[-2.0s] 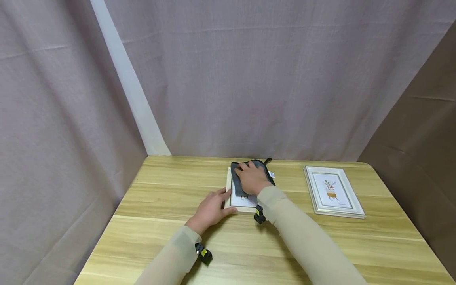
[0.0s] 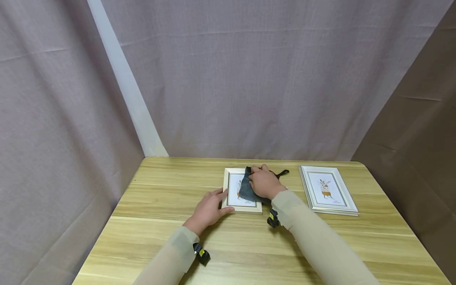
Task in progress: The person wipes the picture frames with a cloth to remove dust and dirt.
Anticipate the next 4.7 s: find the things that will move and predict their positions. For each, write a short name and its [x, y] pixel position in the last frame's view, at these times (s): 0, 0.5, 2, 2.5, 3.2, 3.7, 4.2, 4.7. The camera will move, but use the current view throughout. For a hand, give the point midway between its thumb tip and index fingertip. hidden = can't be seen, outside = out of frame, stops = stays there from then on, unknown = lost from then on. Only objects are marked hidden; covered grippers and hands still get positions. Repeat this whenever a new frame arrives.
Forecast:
dark gray cleaning cloth: [258, 186] [258, 191] [258, 208] [258, 209] [256, 204] [254, 195] [253, 190] [253, 189]
right hand: [256, 181] [256, 186] [253, 203] [252, 203] [249, 198] [248, 189] [247, 183] [247, 183]

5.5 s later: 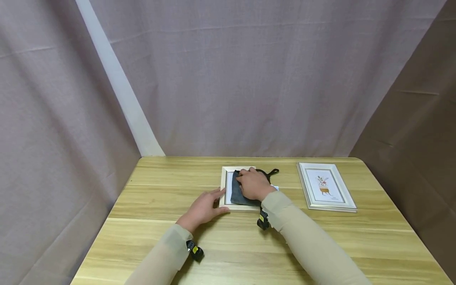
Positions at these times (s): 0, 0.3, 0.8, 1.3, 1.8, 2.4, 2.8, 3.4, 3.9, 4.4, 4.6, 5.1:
dark gray cleaning cloth: [251, 188] [251, 188] [250, 193] [250, 198] [248, 203] [247, 205] [247, 203] [247, 196] [245, 190] stops
right hand: [244, 182] [245, 184] [243, 190] [242, 195] [240, 201] [238, 202] [237, 200] [236, 194] [238, 185] [239, 179] stops

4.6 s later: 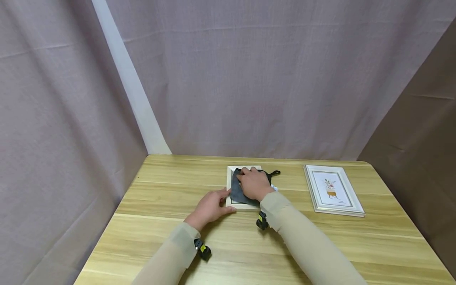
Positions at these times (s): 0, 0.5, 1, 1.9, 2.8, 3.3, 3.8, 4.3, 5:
dark gray cleaning cloth: [251, 188] [251, 188] [253, 190] [256, 202] [257, 208] [256, 203] [255, 194] [255, 190] [255, 189]
right hand: [245, 179] [246, 180] [248, 185] [249, 196] [251, 201] [252, 196] [251, 187] stops

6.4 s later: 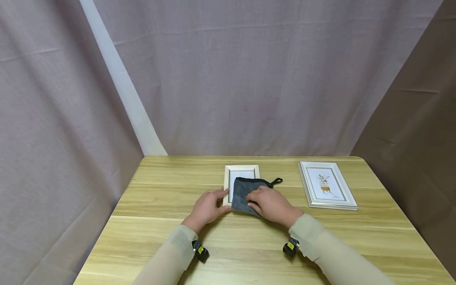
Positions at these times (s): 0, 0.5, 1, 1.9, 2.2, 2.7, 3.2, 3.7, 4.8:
dark gray cleaning cloth: [252, 197] [254, 202] [255, 207] [253, 203] [253, 202] [252, 199] [251, 196] [251, 199] [253, 203]
right hand: [253, 202] [255, 207] [255, 212] [250, 203] [249, 201] [247, 198] [247, 194] [249, 198] [255, 210]

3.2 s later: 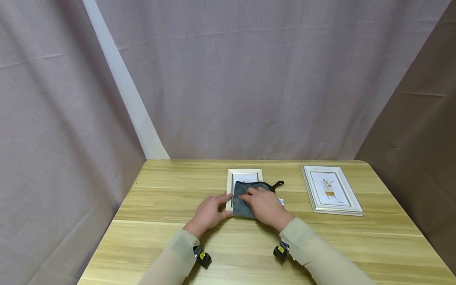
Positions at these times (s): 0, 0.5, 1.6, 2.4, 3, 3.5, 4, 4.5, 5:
dark gray cleaning cloth: [254, 200] [254, 203] [256, 207] [257, 226] [258, 239] [258, 244] stops
right hand: [250, 199] [252, 203] [258, 215] [261, 237] [259, 251] [254, 261] [267, 205] [268, 192] [268, 193]

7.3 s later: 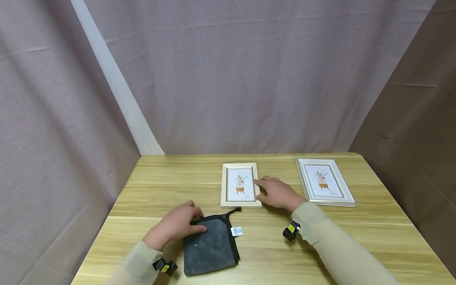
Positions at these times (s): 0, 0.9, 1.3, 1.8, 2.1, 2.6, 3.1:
dark gray cleaning cloth: [210, 245] [207, 228] [209, 218] [210, 217] [209, 216] [210, 209] [211, 198]
left hand: [213, 224] [220, 206] [221, 198] [233, 208] [237, 213] [237, 205] [236, 191]

